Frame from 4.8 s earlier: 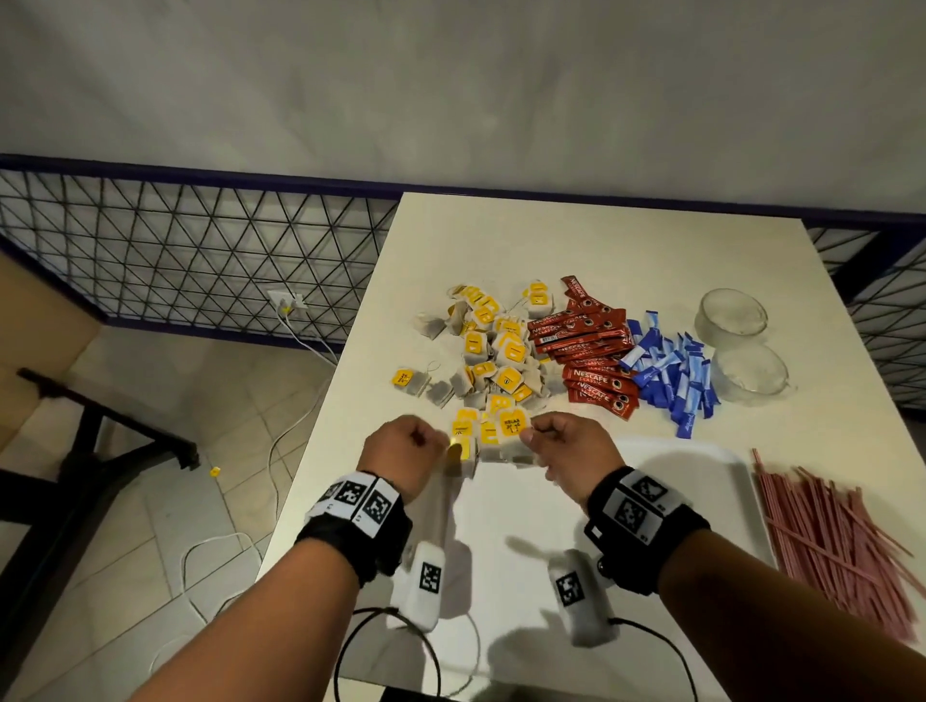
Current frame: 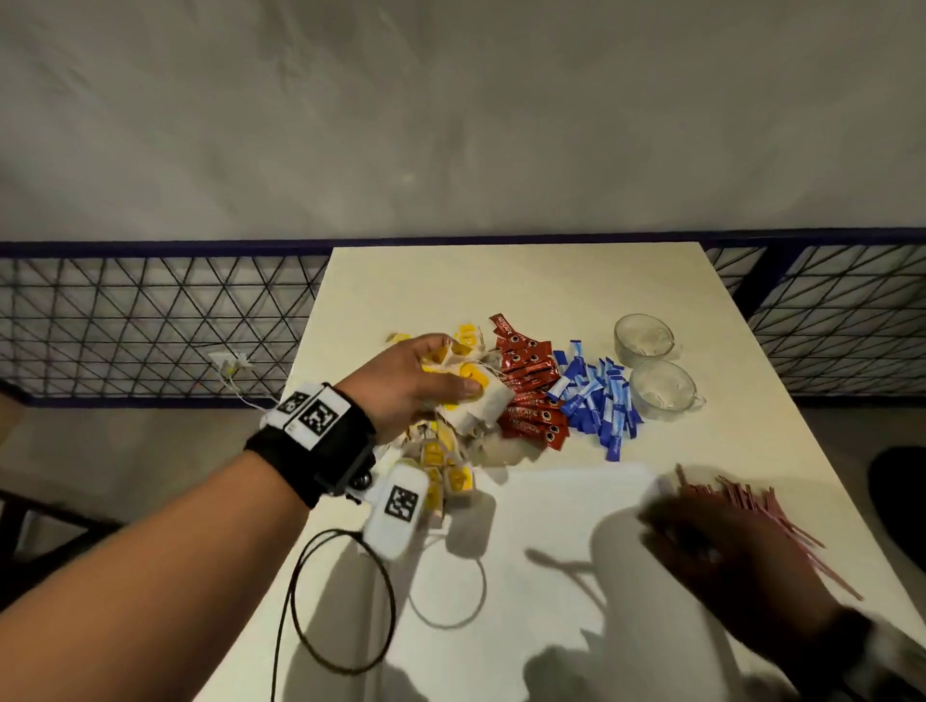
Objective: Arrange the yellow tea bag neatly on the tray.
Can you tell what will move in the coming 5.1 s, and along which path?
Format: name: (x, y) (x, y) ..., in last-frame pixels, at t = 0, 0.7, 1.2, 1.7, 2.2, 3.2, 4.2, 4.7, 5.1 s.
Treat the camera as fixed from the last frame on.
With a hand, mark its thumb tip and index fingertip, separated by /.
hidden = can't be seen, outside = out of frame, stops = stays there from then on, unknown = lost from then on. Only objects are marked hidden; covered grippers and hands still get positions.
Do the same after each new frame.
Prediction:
bunch of yellow-tagged tea bags: hidden (411, 436) (328, 502) (366, 511) (376, 510) (394, 521) (359, 529) stops
yellow-tagged tea bag: hidden (461, 531) (458, 500) (456, 500) (455, 498) hidden (456, 490) stops
yellow-tagged tea bag: hidden hidden hidden hidden hidden (417, 511) (458, 512) stops

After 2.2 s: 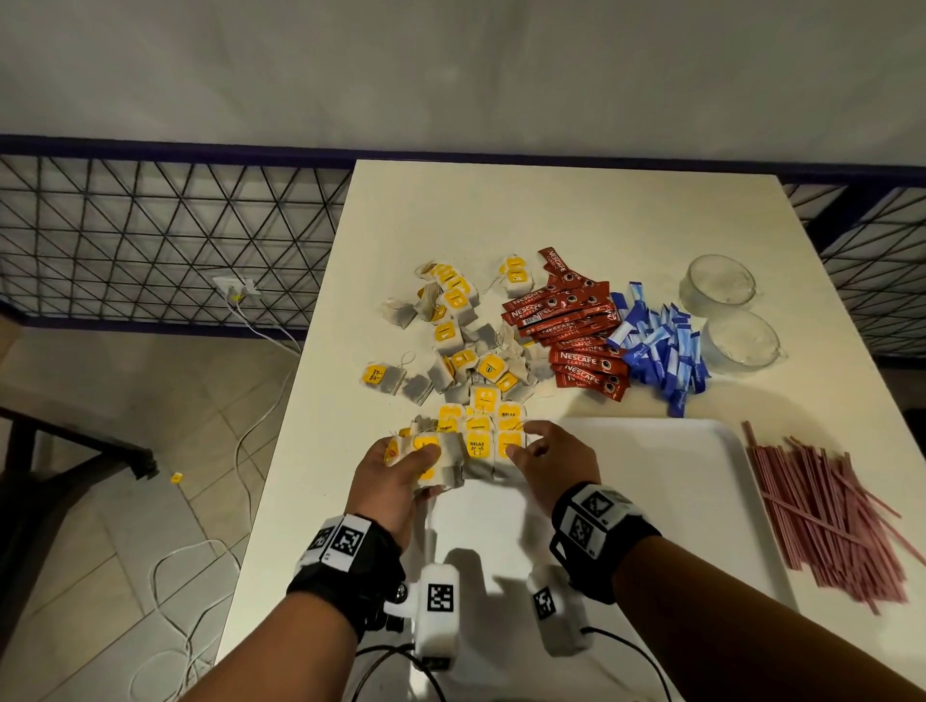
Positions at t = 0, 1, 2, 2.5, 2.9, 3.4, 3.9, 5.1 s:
bunch of yellow-tagged tea bags: (425, 457) (455, 474) (414, 479) (416, 480) (419, 484) (426, 472) stops
yellow-tagged tea bag: hidden (481, 463) (511, 463) (509, 462) (508, 463) hidden hidden hidden
yellow-tagged tea bag: hidden hidden hidden hidden hidden (438, 493) (449, 488) (476, 485)
left hand: (433, 450)/(425, 433) (474, 438)/(488, 435) (436, 457)/(445, 457) (435, 461)/(447, 462) (441, 465)/(452, 463) (447, 447)/(463, 454) (445, 434)/(469, 449) (449, 460)/(464, 442)
right hand: (511, 441)/(522, 423) (485, 482)/(492, 460) (518, 467)/(527, 467) (508, 466)/(526, 468) (500, 478)/(497, 459) (454, 480)/(451, 464) (458, 503)/(453, 473) (472, 479)/(475, 479)

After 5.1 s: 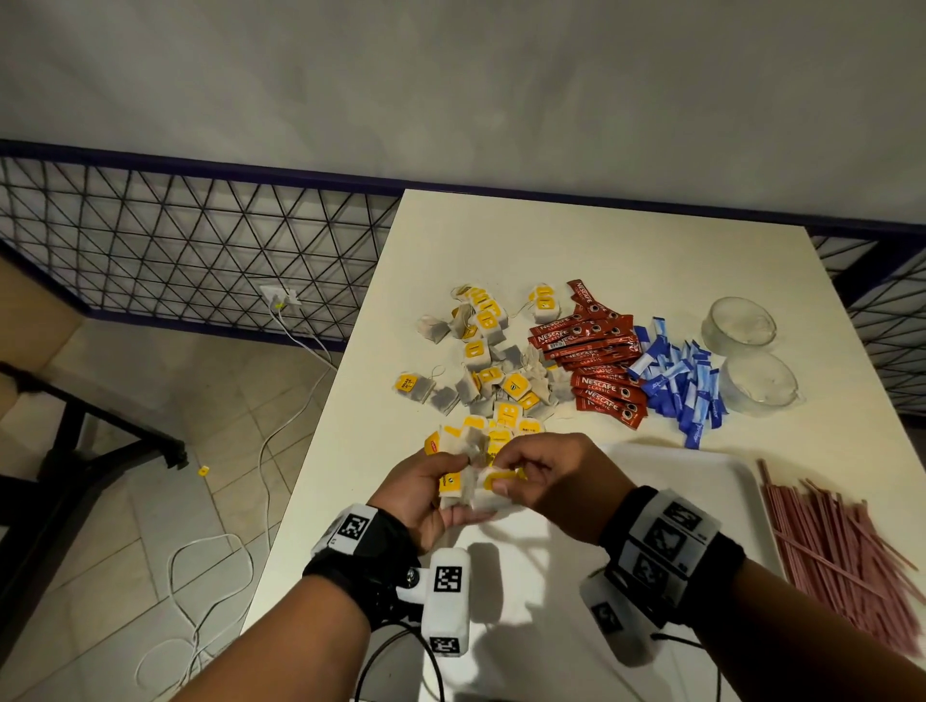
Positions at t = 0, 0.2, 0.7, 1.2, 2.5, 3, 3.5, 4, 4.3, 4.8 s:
bunch of yellow-tagged tea bags: (450, 468) (441, 451) (414, 458) (401, 466) (448, 465) (444, 465) (440, 466) (379, 490) (384, 489) hidden
yellow-tagged tea bag: (496, 486) (507, 470) (501, 490) (496, 483) hidden (497, 483) (497, 483) (497, 479) stops
yellow-tagged tea bag: hidden hidden hidden hidden (481, 467) (511, 424) (498, 420) (459, 488) (466, 473) (464, 474)
tea bag with yellow TEA tag: hidden hidden hidden hidden (458, 455) (455, 449) (450, 448) (383, 470) (389, 471) (469, 520)
left hand: (472, 464)/(486, 451) (456, 447)/(462, 438) (426, 456)/(428, 440) (413, 461)/(415, 445) (462, 465)/(476, 447) (470, 448)/(474, 447) (465, 454)/(472, 452) (395, 477)/(395, 480) (402, 477)/(405, 477) (474, 509)/(478, 511)
right hand: (493, 482)/(496, 480) (504, 466)/(510, 458) (494, 477)/(496, 470) (494, 478)/(510, 470) (477, 451)/(478, 455) (514, 419)/(523, 419) (468, 429)/(476, 428) (454, 473)/(459, 473) (464, 461)/(480, 462) (491, 504)/(488, 477)

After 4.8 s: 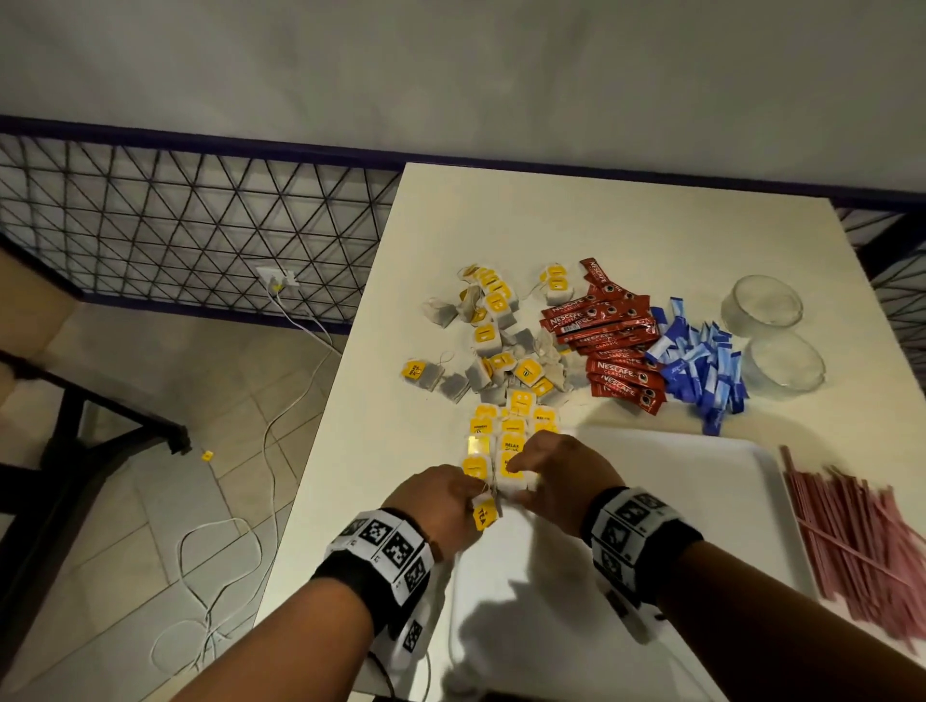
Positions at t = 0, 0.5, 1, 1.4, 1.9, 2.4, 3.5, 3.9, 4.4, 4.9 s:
tea bag with yellow TEA tag: (485, 514) (479, 506) (485, 511) (488, 505) (510, 512) (512, 453) (558, 467) (549, 482) stops
left hand: (490, 504)/(492, 503) (475, 505)/(480, 500) (489, 512)/(490, 511) (488, 507)/(491, 502) (513, 509)/(526, 488) (531, 477)/(535, 474) (487, 469)/(484, 464) (466, 480)/(459, 475) stops
right hand: (506, 496)/(502, 468) (517, 484)/(501, 461) (520, 488)/(504, 472) (519, 486)/(510, 461) (545, 484)/(533, 453) (528, 428)/(520, 414) (564, 473)/(571, 474) (556, 488)/(559, 488) (554, 473)/(561, 479) (555, 470)/(565, 484)

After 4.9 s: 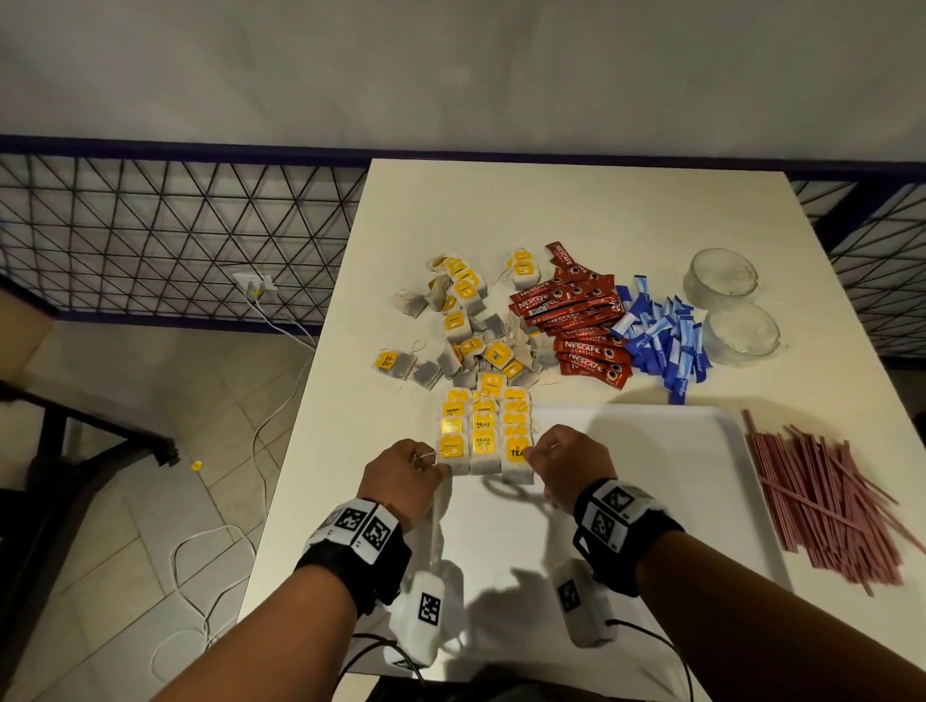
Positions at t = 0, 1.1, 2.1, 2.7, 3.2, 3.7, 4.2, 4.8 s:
yellow-tagged tea bag: hidden (461, 440) (483, 398) (483, 453) stops
yellow-tagged tea bag: hidden hidden hidden hidden hidden (443, 450) (458, 428) (470, 416)
left hand: (443, 464)/(436, 462) (423, 369)/(497, 405) (486, 414)/(479, 416) (476, 459)/(460, 481) (481, 462)/(463, 477) (399, 390)/(458, 422) (388, 367)/(466, 394) (444, 392)/(465, 408)
right hand: (526, 446)/(536, 459) (474, 449)/(441, 411) (476, 405)/(485, 391) (524, 464)/(525, 463) (513, 464)/(518, 460) (494, 432)/(494, 435) (454, 435)/(433, 401) (469, 420)/(488, 410)

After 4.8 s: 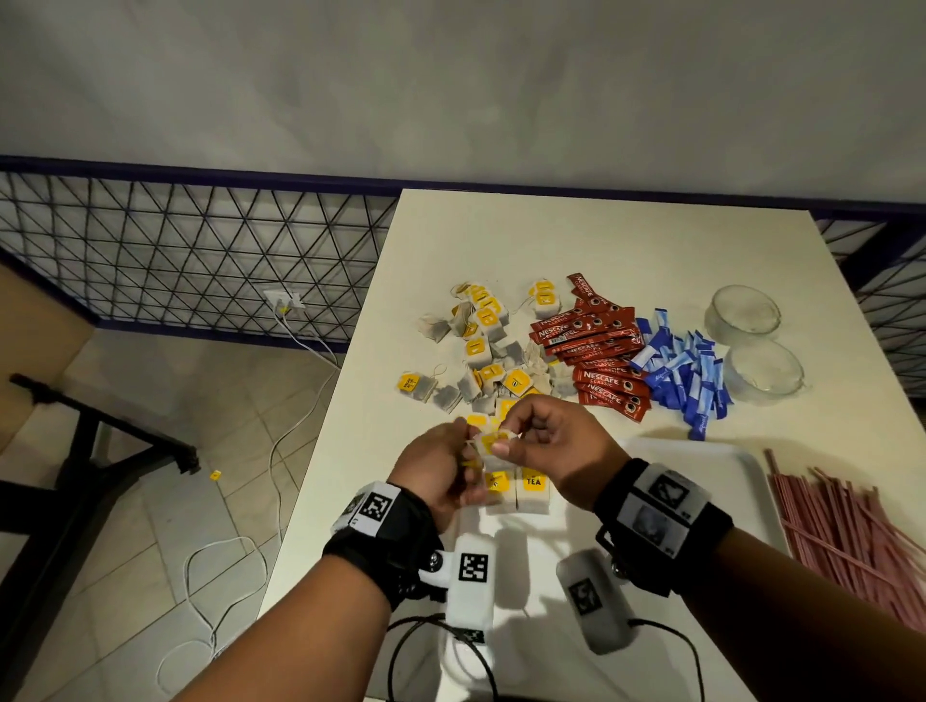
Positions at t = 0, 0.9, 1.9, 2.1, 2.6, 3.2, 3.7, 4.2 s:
yellow-tagged tea bag: (489, 443) (460, 480) (467, 483) (469, 483) hidden hidden hidden (467, 489)
tea bag with yellow Lipton tag: hidden hidden hidden hidden (488, 468) (536, 446) (537, 443) (537, 502)
left hand: (465, 418)/(484, 434) (456, 485)/(438, 506) (466, 474)/(443, 483) (468, 475)/(448, 480) (465, 403)/(517, 452) (546, 472)/(548, 447) (555, 454)/(528, 481) (450, 524)/(445, 540)
right hand: (488, 447)/(508, 439) (501, 493)/(498, 473) (509, 520)/(517, 518) (507, 522)/(514, 516) (478, 462)/(483, 444) (545, 452)/(550, 441) (550, 452)/(563, 458) (547, 504)/(554, 505)

